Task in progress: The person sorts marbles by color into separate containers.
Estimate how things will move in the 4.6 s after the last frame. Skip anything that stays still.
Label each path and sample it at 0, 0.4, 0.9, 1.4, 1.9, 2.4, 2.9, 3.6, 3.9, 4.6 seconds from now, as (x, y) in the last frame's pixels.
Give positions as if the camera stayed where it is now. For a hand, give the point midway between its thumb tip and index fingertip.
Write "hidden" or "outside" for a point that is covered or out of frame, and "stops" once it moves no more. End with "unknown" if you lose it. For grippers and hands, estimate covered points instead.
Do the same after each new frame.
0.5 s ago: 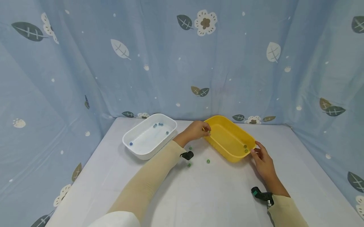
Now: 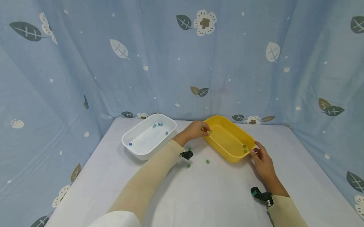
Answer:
green marble: (211, 132) (244, 145) stops
green marble: (188, 165) (188, 165) (188, 165) (188, 165) (188, 165) (188, 165) (189, 166) (189, 166) (192, 165) (196, 152)
left hand: (209, 133) (206, 135) (199, 142) (195, 148) (191, 157) (189, 164) (191, 169) (189, 173) (190, 170) (196, 154)

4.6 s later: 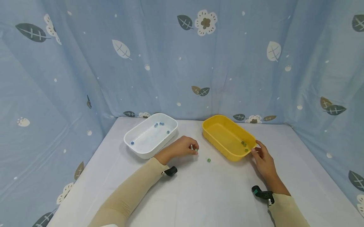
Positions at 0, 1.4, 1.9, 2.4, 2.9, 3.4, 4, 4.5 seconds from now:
green marble: (197, 151) (207, 133) (210, 130) (210, 128) (218, 129) stops
left hand: (197, 153) (206, 134) (208, 130) (209, 130) (208, 130) (204, 134) (194, 140) (191, 146)

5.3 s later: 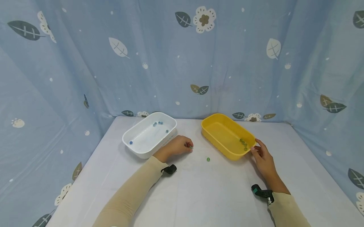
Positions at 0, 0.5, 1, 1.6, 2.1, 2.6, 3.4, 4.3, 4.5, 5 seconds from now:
green marble: (191, 148) (195, 147) (203, 146) (208, 137) (208, 132) (207, 128) (214, 133) hidden hidden hidden
left hand: (191, 150) (196, 150) (204, 148) (209, 140) (208, 133) (207, 129) (206, 137) (207, 154) (208, 157) (208, 161)

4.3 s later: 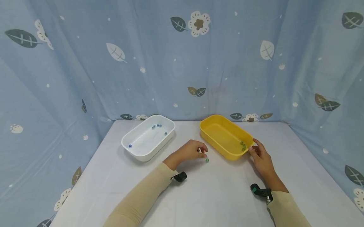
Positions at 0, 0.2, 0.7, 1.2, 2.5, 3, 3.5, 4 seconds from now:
green marble: (207, 160) (207, 160) (207, 160) (207, 161) (206, 136) (205, 132) (204, 129) (203, 128)
left hand: (206, 156) (206, 158) (207, 162) (207, 165) (206, 138) (205, 133) (204, 130) (204, 129)

